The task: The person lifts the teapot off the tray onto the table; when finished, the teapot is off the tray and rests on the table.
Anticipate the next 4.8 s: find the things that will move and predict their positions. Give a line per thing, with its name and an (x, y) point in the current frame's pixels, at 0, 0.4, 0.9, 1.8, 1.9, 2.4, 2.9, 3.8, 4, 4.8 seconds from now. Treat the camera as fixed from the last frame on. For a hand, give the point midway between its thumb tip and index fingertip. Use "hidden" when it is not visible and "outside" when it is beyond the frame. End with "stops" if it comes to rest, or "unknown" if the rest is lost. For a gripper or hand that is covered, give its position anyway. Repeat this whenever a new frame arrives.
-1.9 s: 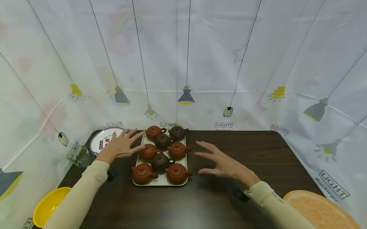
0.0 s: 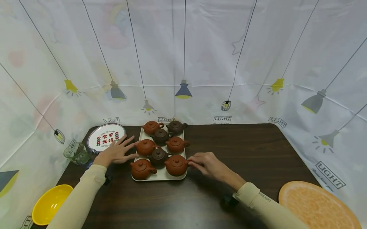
round red clay teapot: (176, 165) (194, 146) (201, 133) (200, 130) stops
wide red clay teapot: (142, 169) (142, 169) (142, 169) (142, 169) (142, 169) (142, 169) (142, 169) (141, 170) (142, 170) (188, 138)
right hand: (194, 161) (209, 141) (216, 131) (214, 126) (215, 125) (193, 130) (161, 163) (158, 168) (158, 167) (208, 134)

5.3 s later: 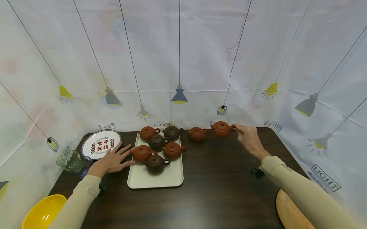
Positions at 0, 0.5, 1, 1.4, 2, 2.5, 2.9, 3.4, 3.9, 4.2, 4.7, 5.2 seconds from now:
dark brown clay teapot: (155, 163) (155, 163) (155, 163) (155, 163) (155, 163) (155, 163) (155, 163) (155, 163) (164, 159) (188, 147) (233, 133) (243, 131)
right hand: (236, 127) (234, 132) (234, 133) (234, 130) (216, 120) (180, 144) (172, 158) (170, 160) (181, 154) (204, 143) (247, 132) (255, 130)

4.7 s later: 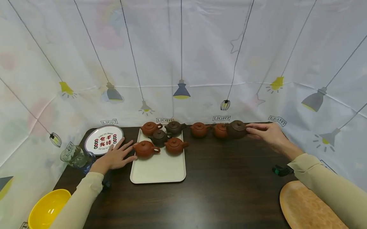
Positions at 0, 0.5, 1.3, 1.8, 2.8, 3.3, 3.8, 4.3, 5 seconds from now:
dark brown clay teapot: (236, 129) (247, 127) (244, 129) stops
flat red clay teapot: (174, 146) (174, 146) (174, 146) (174, 146) (174, 146) (174, 146) (174, 146) (176, 146) (225, 117)
right hand: (251, 128) (259, 126) (256, 128) (260, 122) (207, 125) (191, 141) (190, 142) (193, 143) (241, 119)

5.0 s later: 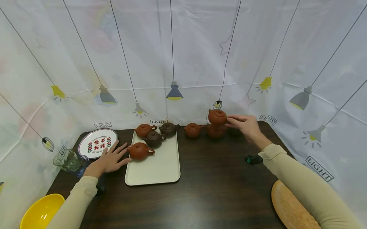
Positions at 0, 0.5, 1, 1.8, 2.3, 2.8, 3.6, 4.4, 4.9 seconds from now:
flat red clay teapot: (217, 117) (254, 116) (253, 125) stops
smooth red clay teapot: (139, 151) (139, 151) (139, 151) (139, 151) (139, 151) (139, 151) (138, 150) (138, 150) (147, 147)
right hand: (233, 118) (267, 119) (265, 126) (267, 126) (261, 112) (202, 123) (156, 148) (155, 147) (164, 144)

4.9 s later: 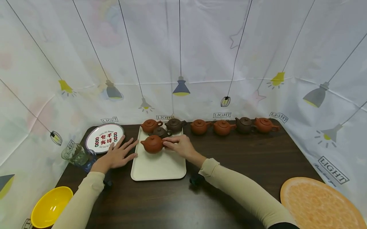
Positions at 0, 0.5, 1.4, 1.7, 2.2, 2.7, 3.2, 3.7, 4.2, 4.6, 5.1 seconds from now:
smooth red clay teapot: (153, 144) (187, 137) (194, 140) stops
small dark brown clay teapot: (160, 133) (160, 133) (160, 133) (160, 133) (160, 133) (160, 133) (160, 133) (157, 136) (157, 137) (158, 137) (199, 129)
right hand: (170, 141) (203, 135) (210, 138) (210, 138) (208, 130) (177, 130) (173, 133) (172, 134) (171, 135) (174, 135) (214, 127)

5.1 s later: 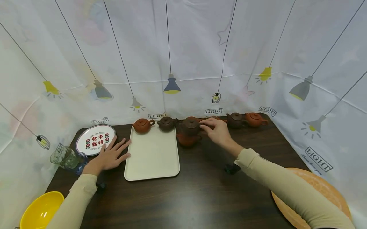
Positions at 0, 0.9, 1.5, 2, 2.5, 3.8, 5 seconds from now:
small dark brown clay teapot: (190, 126) (213, 137) stops
dark brown clay teapot: (166, 123) (166, 123) (166, 123) (166, 123) (166, 123) (166, 125) (219, 125)
right hand: (205, 124) (228, 134) (228, 133) (228, 118) (194, 117) (180, 121) (233, 121)

